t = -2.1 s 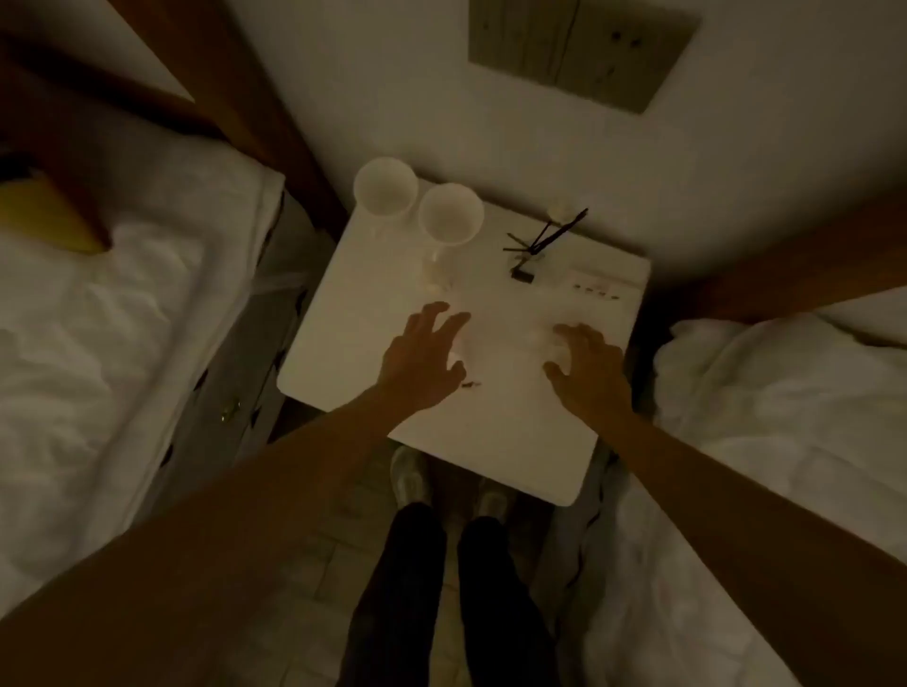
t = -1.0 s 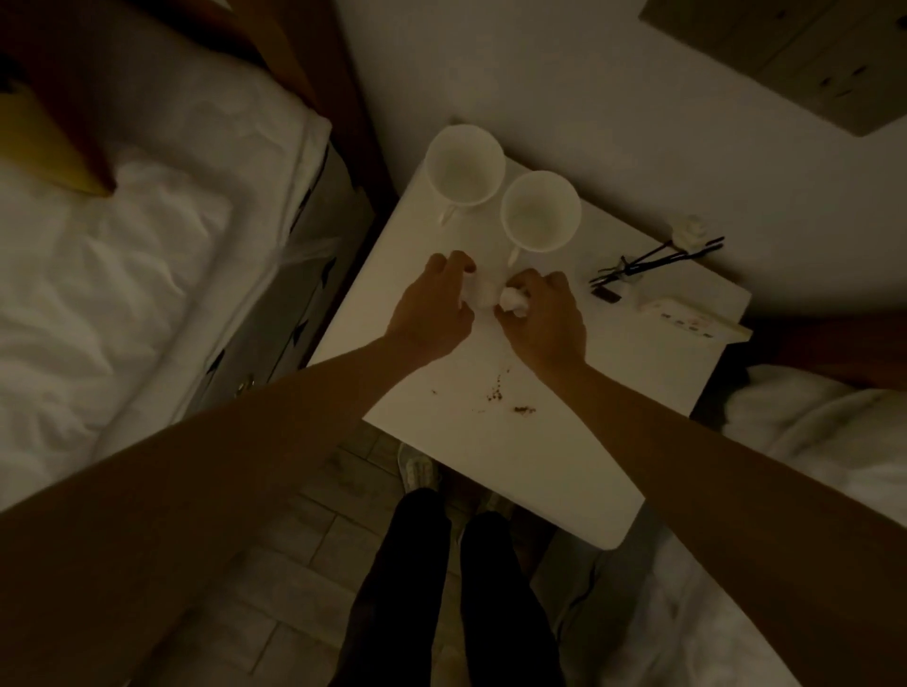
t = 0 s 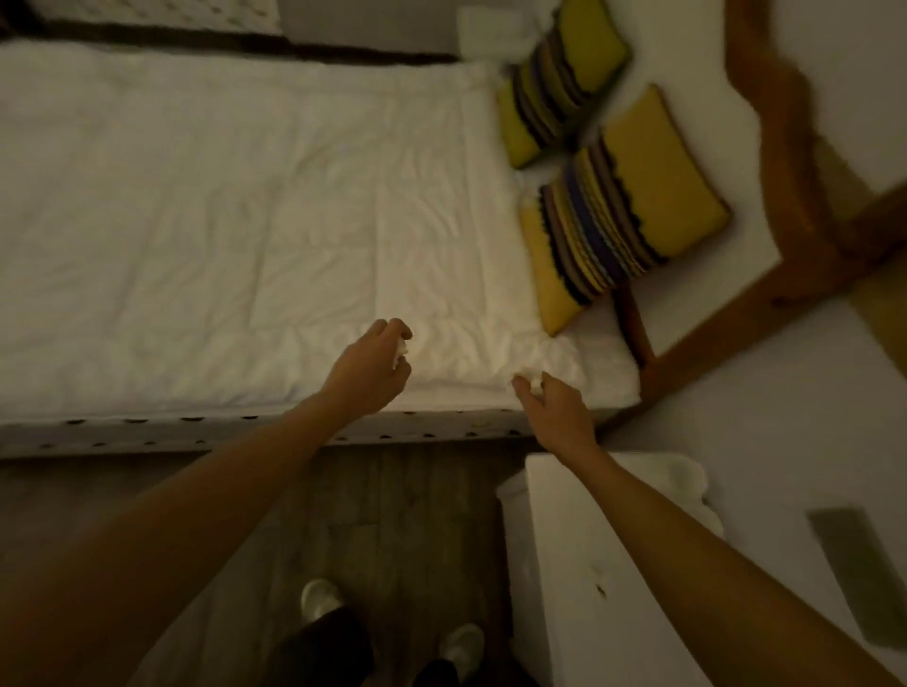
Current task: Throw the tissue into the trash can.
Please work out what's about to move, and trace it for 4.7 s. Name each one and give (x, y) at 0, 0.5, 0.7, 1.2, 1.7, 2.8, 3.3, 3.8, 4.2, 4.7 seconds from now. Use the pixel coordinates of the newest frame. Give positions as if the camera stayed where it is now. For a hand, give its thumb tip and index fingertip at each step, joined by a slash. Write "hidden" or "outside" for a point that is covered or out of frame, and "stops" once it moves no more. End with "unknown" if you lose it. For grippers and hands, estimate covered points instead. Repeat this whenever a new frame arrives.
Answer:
small crumpled white tissue: (401, 350) outside outside outside outside outside outside outside outside outside
crumpled white tissue wad: (533, 381) (119, 286) outside outside outside outside outside outside outside outside
left hand: (402, 358)/(406, 334) outside outside outside outside outside outside outside outside outside
right hand: (516, 375)/(522, 399) (91, 284)/(125, 293) outside outside outside outside outside outside outside outside

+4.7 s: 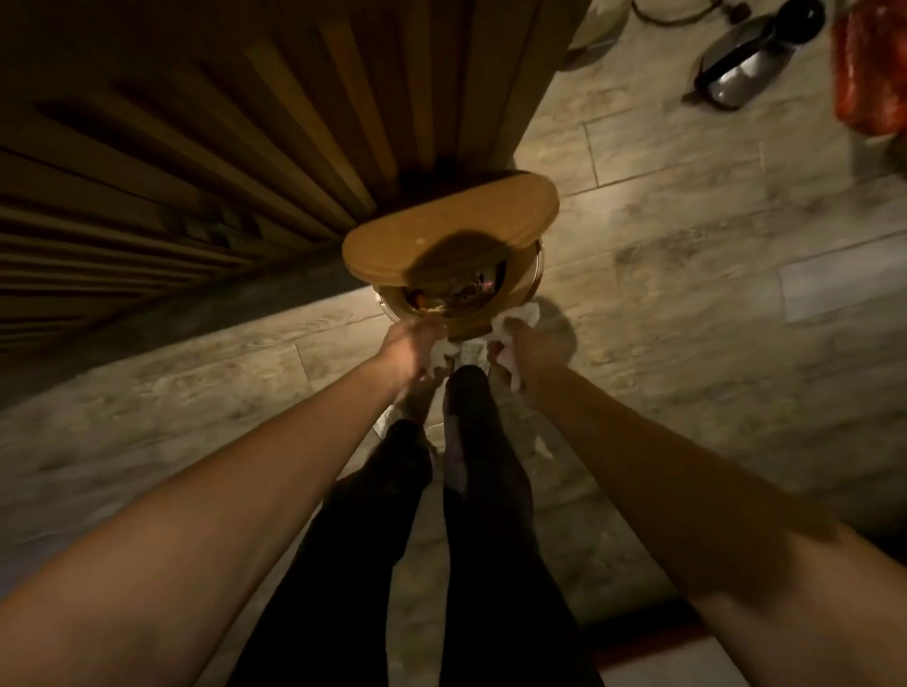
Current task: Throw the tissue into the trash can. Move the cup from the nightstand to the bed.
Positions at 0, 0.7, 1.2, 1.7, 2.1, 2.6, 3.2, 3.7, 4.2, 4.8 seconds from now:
small crumpled white tissue: (442, 354) (432, 297) hidden hidden hidden hidden hidden hidden hidden hidden
crumpled white tissue wad: (512, 333) (474, 304) hidden hidden hidden hidden hidden hidden hidden hidden
left hand: (440, 334)/(448, 327) (388, 309)/(397, 310) (311, 305)/(279, 169) unknown
right hand: (507, 320)/(498, 332) (493, 304)/(493, 301) (444, 255)/(458, 160) unknown

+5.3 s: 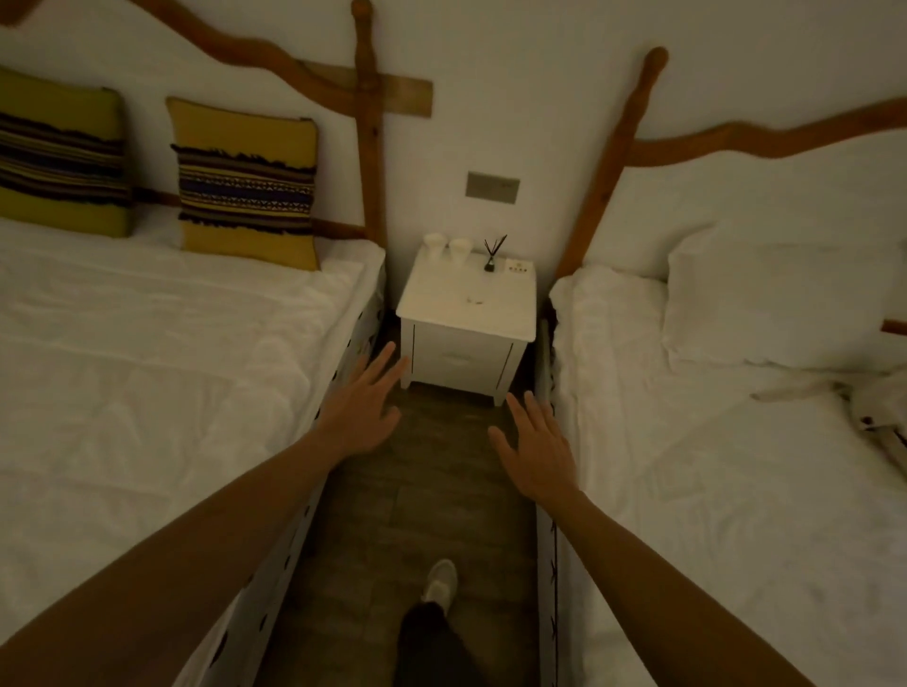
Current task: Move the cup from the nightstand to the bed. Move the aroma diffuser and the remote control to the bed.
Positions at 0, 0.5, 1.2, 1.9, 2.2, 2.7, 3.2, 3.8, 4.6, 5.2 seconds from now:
white cup: (435, 245) (435, 245) (435, 245) (437, 246) (438, 246) (368, 236) (251, 287) (241, 319) stops
white cup: (461, 251) (461, 251) (461, 251) (459, 252) (458, 252) (394, 232) (284, 264) (260, 304) stops
left hand: (399, 407)/(403, 352) (399, 278)/(399, 240) (414, 228)/(410, 206) (441, 250)/(439, 222) (437, 255)/(438, 234) (378, 247)/(362, 227) (271, 290)/(238, 282) (264, 317)/(230, 319) (275, 287)/(233, 270) (405, 248)/(387, 220)
right hand: (494, 426)/(515, 392) (482, 281)/(495, 262) (454, 236)/(466, 222) (448, 256)/(456, 238) (451, 257)/(455, 241) (395, 242)/(388, 224) (291, 273)/(268, 258) (269, 313)/(246, 299) (289, 276)/(276, 252) (408, 250)/(415, 226)

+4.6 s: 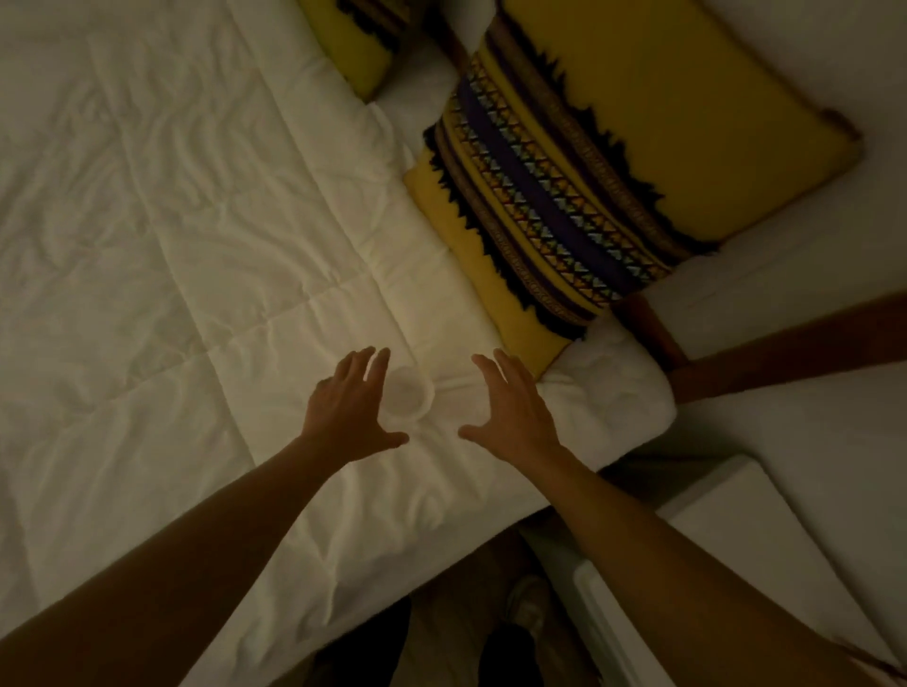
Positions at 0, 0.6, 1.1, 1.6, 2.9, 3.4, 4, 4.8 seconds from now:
aroma diffuser with black reeds: (879, 669) (879, 669) (879, 669) (871, 666) (502, 417) (163, 463) (222, 480) (229, 475)
white remote control: outside outside outside outside (577, 447) (278, 447) (281, 449) (279, 455)
left hand: (411, 439)/(382, 343) (716, 578)/(742, 468) outside/(886, 628) outside/(882, 647) (517, 430)/(511, 392) (173, 476)/(163, 445) (227, 485)/(222, 466) (211, 523)/(147, 441)
right hand: (454, 428)/(479, 352) (716, 571)/(791, 523) outside outside (592, 455)/(579, 429) (288, 450)/(272, 431) (285, 452)/(269, 444) (279, 447)/(261, 417)

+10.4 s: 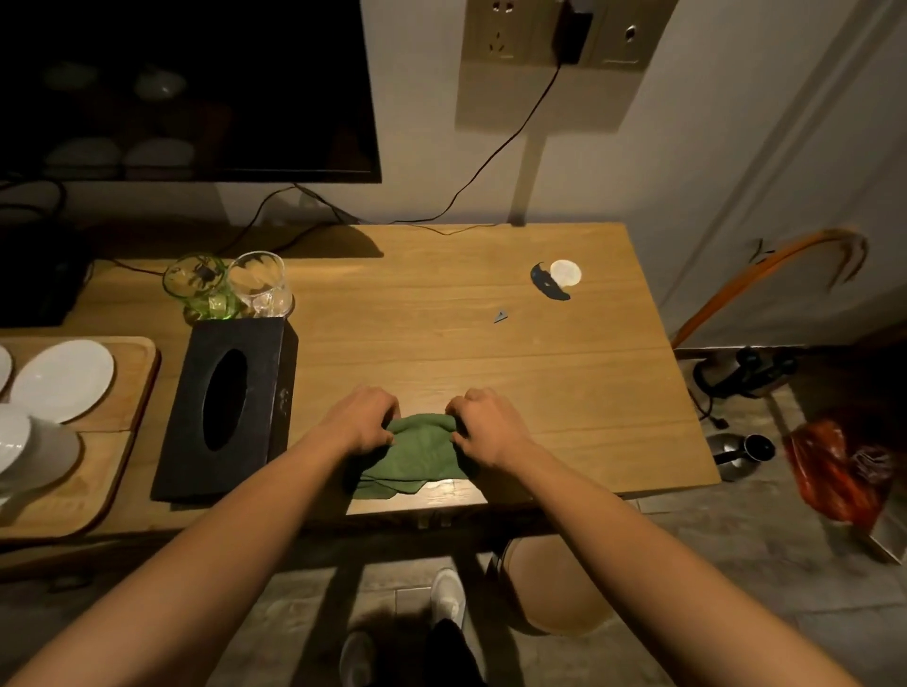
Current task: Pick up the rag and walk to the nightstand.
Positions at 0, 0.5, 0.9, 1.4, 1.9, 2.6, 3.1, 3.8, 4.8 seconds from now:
green rag: (411, 453) (497, 415) (768, 679) hidden hidden hidden hidden hidden hidden
left hand: (396, 439)/(394, 419) (459, 397)/(468, 391) (691, 542)/(741, 557) unknown
right hand: (450, 431)/(451, 408) (540, 424)/(539, 402) outside unknown

